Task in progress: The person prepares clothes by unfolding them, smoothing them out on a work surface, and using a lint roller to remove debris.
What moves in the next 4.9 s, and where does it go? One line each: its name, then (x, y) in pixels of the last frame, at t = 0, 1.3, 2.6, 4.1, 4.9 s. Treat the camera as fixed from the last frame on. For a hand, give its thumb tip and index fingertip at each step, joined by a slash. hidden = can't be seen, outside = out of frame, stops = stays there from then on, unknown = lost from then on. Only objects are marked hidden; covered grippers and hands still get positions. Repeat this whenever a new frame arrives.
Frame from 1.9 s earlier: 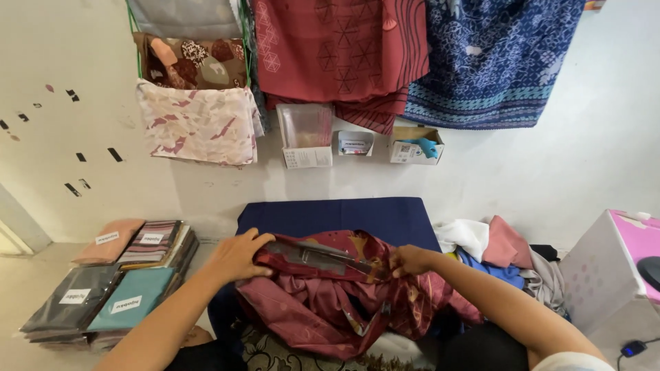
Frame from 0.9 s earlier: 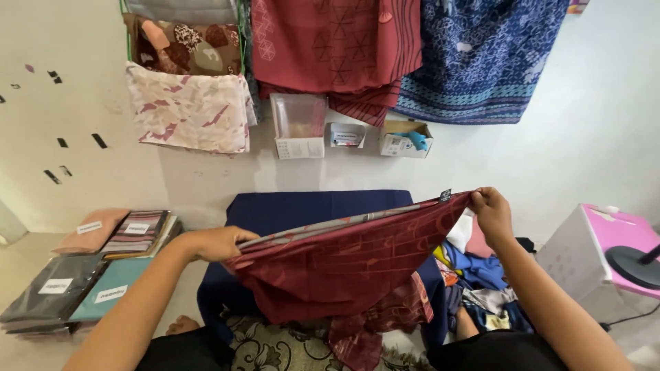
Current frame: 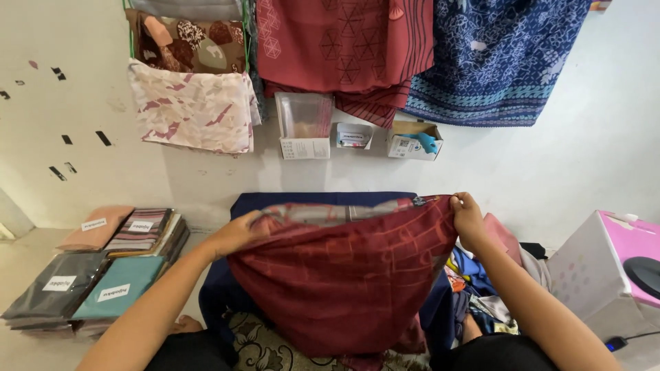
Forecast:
maroon scarf with music-note print: (340, 273) (359, 247) (324, 229) (302, 266) (325, 227)
left hand: (270, 226)/(271, 216) (241, 198)/(247, 185) (245, 143)/(250, 148) (253, 180)/(282, 184) (212, 179)/(220, 161)
right hand: (455, 197)/(450, 198) (510, 181)/(504, 183) (509, 111)/(502, 112) (351, 286)/(346, 281) (445, 221)/(427, 213)

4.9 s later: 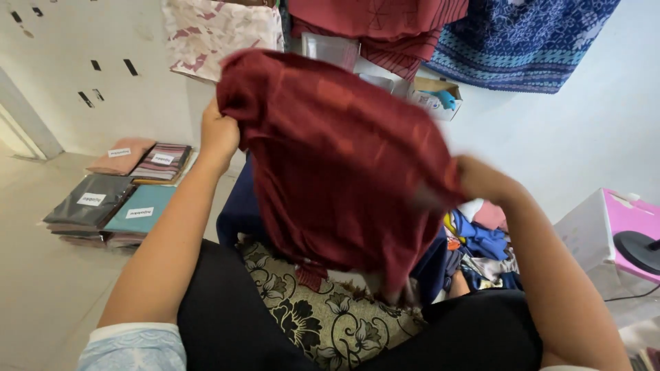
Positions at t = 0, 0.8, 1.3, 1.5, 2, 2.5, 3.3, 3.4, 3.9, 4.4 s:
maroon scarf with music-note print: (340, 170) (359, 218) (344, 204) (348, 226) (353, 217) (355, 219) (352, 219) (353, 219) (347, 221) (348, 221)
left hand: (234, 110)/(243, 92) (259, 142)/(259, 134) (222, 106)/(230, 89) (245, 136)/(251, 144) (266, 147)/(249, 134) (276, 137)/(252, 129) (275, 126)/(244, 131) (273, 126)/(245, 130) (258, 127)/(246, 128) (254, 131)/(244, 127)
right hand: (459, 177)/(442, 168) (527, 138)/(528, 132) (531, 132)/(533, 128) (527, 134)/(527, 132) (519, 132)/(520, 130) (522, 138)/(526, 139) (515, 141)/(522, 142) (515, 141)/(522, 143) (503, 145)/(513, 146) (504, 151)/(513, 151)

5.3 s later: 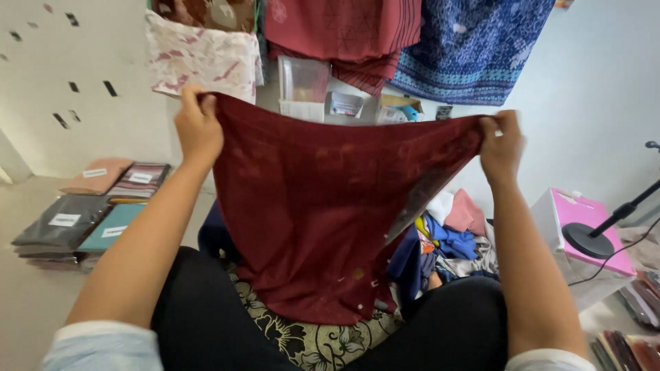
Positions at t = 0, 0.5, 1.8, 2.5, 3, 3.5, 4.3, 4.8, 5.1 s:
maroon scarf with music-note print: (325, 206) (373, 125) (334, 209) (321, 209) (320, 217) stops
left hand: (208, 96)/(203, 90) outside (267, 149)/(262, 152) (289, 178)/(282, 169) (283, 170)/(279, 165) (236, 252)/(225, 266) (231, 252)/(220, 255) (226, 248)/(225, 254) (222, 248)/(216, 259)
right hand: (487, 121)/(493, 120) (606, 24)/(611, 25) (407, 163)/(413, 165) (356, 188)/(355, 176) (402, 198)/(409, 198) (414, 240)/(417, 247) (406, 248)/(402, 246) (411, 243)/(409, 248) (409, 245)/(409, 249)

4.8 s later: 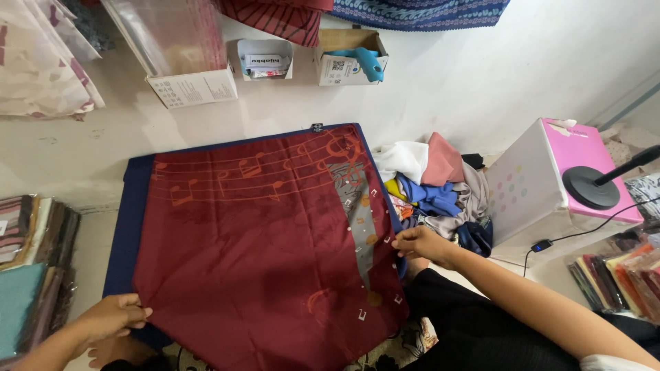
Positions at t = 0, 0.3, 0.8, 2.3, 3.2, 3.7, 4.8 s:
maroon scarf with music-note print: (268, 253) (267, 252) (274, 252) (274, 254) (267, 239) (250, 233) (250, 233)
blue lint roller: (365, 62) (365, 62) (365, 62) (365, 62) (349, 50) (250, 215) (208, 210)
left hand: (148, 310)/(151, 316) (144, 310)/(141, 324) (153, 301)/(150, 316) (143, 303)/(140, 317) (148, 301)/(136, 310) (158, 243)/(146, 227) (159, 242)/(141, 228)
right hand: (395, 244)/(394, 251) (394, 248)/(395, 254) (402, 244)/(411, 250) (401, 233)/(402, 227) (372, 55)/(381, 41) (287, 205)/(266, 191) (225, 200)/(222, 196)

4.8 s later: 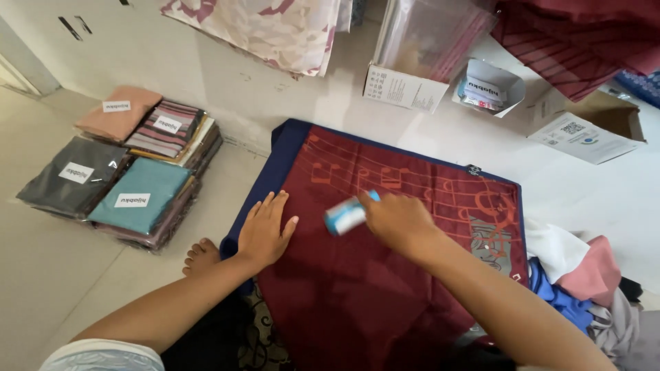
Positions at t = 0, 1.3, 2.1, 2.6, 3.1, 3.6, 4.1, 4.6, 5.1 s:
blue lint roller: (351, 213) (337, 146) (355, 150) (436, 252) (396, 163) (449, 242) (433, 176) (472, 222) (480, 208)
left hand: (297, 219)/(286, 197) (320, 194)/(304, 171) (318, 196)/(303, 173) (317, 197)/(303, 171) (316, 196)/(301, 172) (315, 195)/(300, 171) (315, 192)/(301, 168) (317, 200)/(302, 174) (318, 203)/(305, 173)
right hand: (372, 214)/(367, 206) (360, 163)/(355, 147) (376, 171)/(373, 159) (459, 243)/(449, 227) (420, 180)/(418, 166) (481, 237)/(469, 223) (460, 181)/(455, 169) (499, 220)/(496, 205) (500, 221)/(506, 207)

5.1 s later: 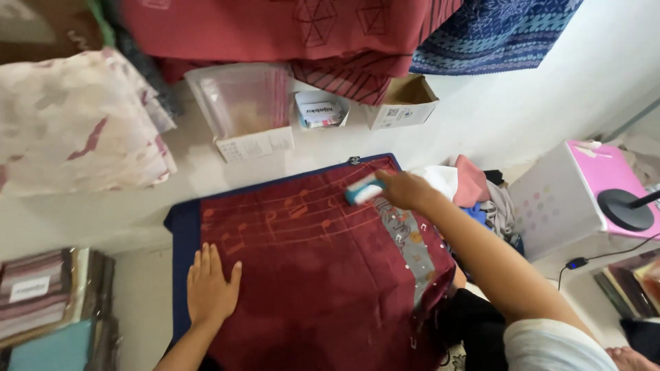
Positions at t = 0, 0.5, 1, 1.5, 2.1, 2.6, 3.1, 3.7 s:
blue lint roller: (366, 190) (394, 224) (383, 178) (397, 190) (347, 240) (287, 289) (412, 235) (384, 236)
left hand: (238, 268)/(210, 249) (234, 262)/(208, 247) (229, 267)/(201, 248) (230, 269)/(201, 250) (232, 285)/(224, 264) (232, 297)/(225, 273) (232, 295)/(225, 269) (233, 297)/(223, 268)
right hand: (381, 194)/(380, 180) (407, 212)/(400, 204) (399, 188)/(400, 173) (415, 195)/(414, 184) (386, 235)/(365, 217) (320, 277)/(303, 266) (441, 226)/(421, 214) (424, 227)/(396, 216)

